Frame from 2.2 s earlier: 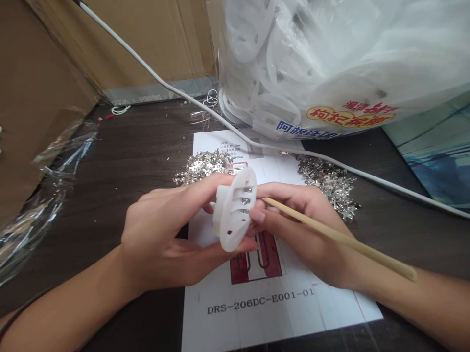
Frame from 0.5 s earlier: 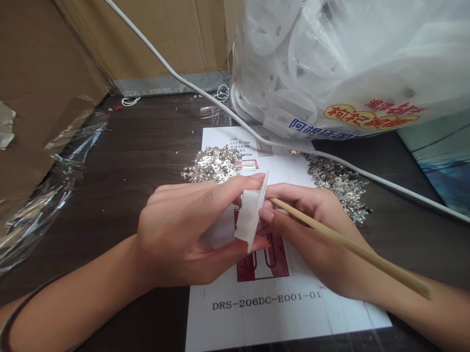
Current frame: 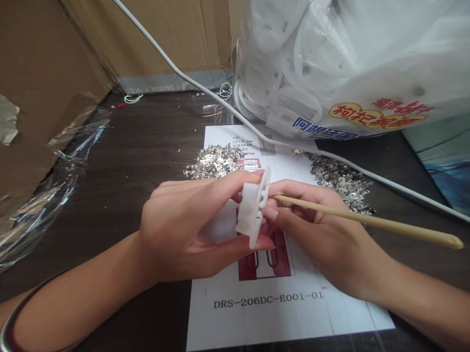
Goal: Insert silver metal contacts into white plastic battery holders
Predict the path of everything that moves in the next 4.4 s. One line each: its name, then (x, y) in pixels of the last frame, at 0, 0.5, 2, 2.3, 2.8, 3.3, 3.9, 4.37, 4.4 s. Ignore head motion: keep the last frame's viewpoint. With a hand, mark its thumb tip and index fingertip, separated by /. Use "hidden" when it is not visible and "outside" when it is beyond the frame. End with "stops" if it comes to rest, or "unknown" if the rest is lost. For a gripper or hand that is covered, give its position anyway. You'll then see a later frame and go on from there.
round white plastic battery holder: (254, 208) (253, 211) (255, 206) (264, 185) (252, 192) (247, 194) stops
wooden chopstick: (366, 219) (373, 236) (361, 217) (392, 221) (368, 268) (381, 236) (373, 231) (357, 244) (355, 237)
left hand: (277, 237)/(259, 185) (267, 238)/(257, 185) (225, 203)/(275, 203) (252, 231)/(280, 184) (254, 203)/(249, 175) (253, 202)/(253, 181) (255, 197)/(255, 179) stops
right hand: (254, 214)/(253, 211) (263, 201)/(252, 205) (275, 198)/(263, 167) (279, 191)/(282, 149) (281, 217)/(276, 180) (272, 198)/(256, 206) (266, 201)/(262, 210) (266, 205)/(259, 214) (266, 203)/(258, 213)

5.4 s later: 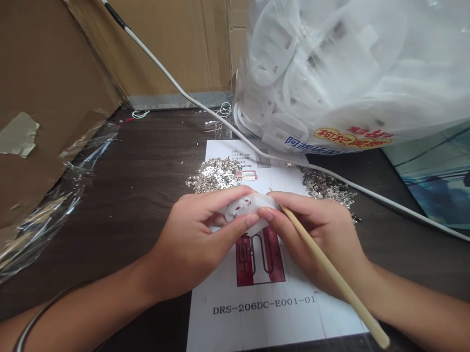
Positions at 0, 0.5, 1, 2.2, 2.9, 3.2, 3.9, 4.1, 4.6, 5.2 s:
round white plastic battery holder: (250, 211) (250, 210) (255, 207) (266, 195) (267, 201) (268, 200) (268, 215) (269, 216) (267, 209) (264, 209)
wooden chopstick: (328, 266) (342, 244) (350, 254) (387, 267) (345, 267) (337, 266) (322, 266) (320, 268) (322, 266) (314, 270)
left hand: (259, 215)/(266, 215) (260, 210)/(258, 193) (255, 220)/(249, 196) (252, 231)/(248, 167) (245, 219)/(260, 181) (244, 214)/(259, 186) (246, 212)/(264, 195) (247, 213)/(267, 199) (249, 213)/(262, 198) (251, 209)/(259, 200)
right hand: (257, 220)/(264, 239) (263, 207)/(247, 217) (272, 211)/(264, 195) (280, 212)/(281, 172) (276, 225)/(274, 189) unknown

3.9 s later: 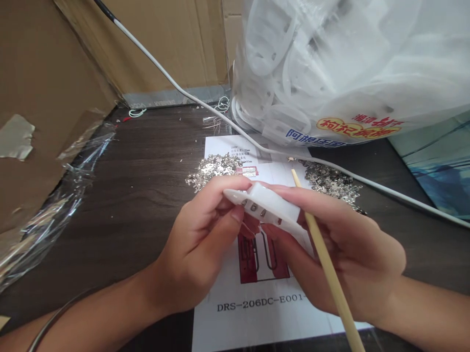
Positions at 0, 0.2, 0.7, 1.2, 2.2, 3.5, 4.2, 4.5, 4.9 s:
round white plastic battery holder: (269, 211) (270, 212) (268, 206) (265, 206) (278, 192) (252, 250) (253, 232) (248, 227) (248, 235)
wooden chopstick: (327, 263) (325, 266) (327, 264) (318, 268) (350, 260) (334, 193) (329, 191) (326, 196) (330, 197)
left hand: (246, 209)/(264, 191) (247, 210)/(268, 195) (249, 210)/(263, 194) (252, 206)/(260, 196) (245, 206)/(258, 184) (279, 305)/(239, 241) (277, 257)/(258, 219) (278, 257)/(255, 205) (290, 274)/(271, 216)
right hand: (272, 236)/(271, 195) (272, 241)/(268, 198) (272, 237)/(273, 185) (269, 240)/(269, 186) (271, 224)/(296, 171) (280, 193)/(273, 202) (269, 198)/(266, 209) (277, 194)/(275, 204) (280, 195)/(275, 219)

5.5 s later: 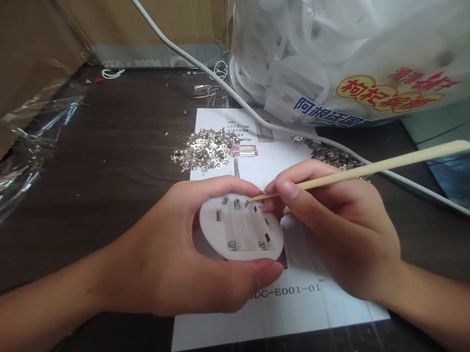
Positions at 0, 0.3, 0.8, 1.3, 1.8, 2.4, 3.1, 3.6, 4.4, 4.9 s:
wooden chopstick: (360, 172) (356, 177) (351, 177) (353, 166) (352, 172) (350, 194) (358, 209) (359, 191) (368, 185) (363, 178)
left hand: (283, 267)/(273, 229) (279, 270)/(271, 226) (284, 269)/(273, 227) (280, 265)/(271, 226) (278, 266)/(268, 227) (281, 264)/(266, 225) (267, 263)/(265, 225) (272, 266)/(264, 227) (278, 271)/(268, 231) (276, 274)/(268, 231)
right hand: (270, 182)/(270, 207) (270, 186)/(271, 206) (266, 192)/(267, 210) (263, 193)/(269, 212) (264, 196)/(266, 209) (267, 210)/(258, 216) (263, 210)/(265, 222) (261, 211)/(261, 221) (270, 204)/(264, 210) (267, 204)/(267, 212)

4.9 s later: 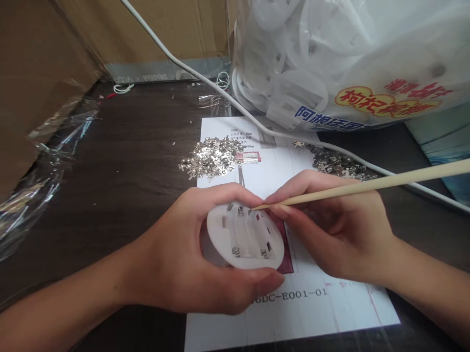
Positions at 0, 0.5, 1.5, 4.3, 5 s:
left hand: (283, 278)/(274, 237) (278, 277)/(268, 238) (232, 230)/(286, 167) unknown
right hand: (272, 210)/(273, 218) (269, 218)/(261, 221) (279, 225)/(286, 234) unknown

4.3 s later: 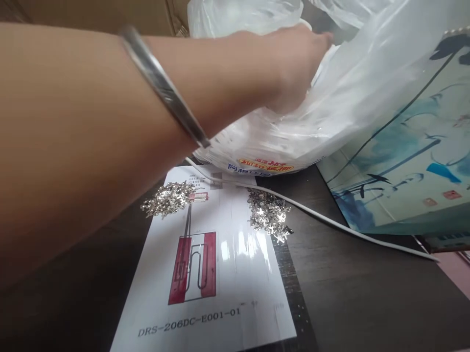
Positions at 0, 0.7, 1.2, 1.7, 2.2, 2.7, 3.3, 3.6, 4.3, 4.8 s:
round white plastic battery holder: hidden hidden (194, 295) (182, 299) (181, 297) (177, 277) (168, 263) (183, 249) (169, 239) (153, 258)
wooden chopstick: hidden hidden (239, 196) (192, 183) (195, 180) (224, 188) (221, 197) (230, 198) (230, 200) (222, 212)
small silver metal contact: hidden hidden hidden hidden hidden (191, 210) (179, 222) (184, 227) (190, 217) (172, 236)

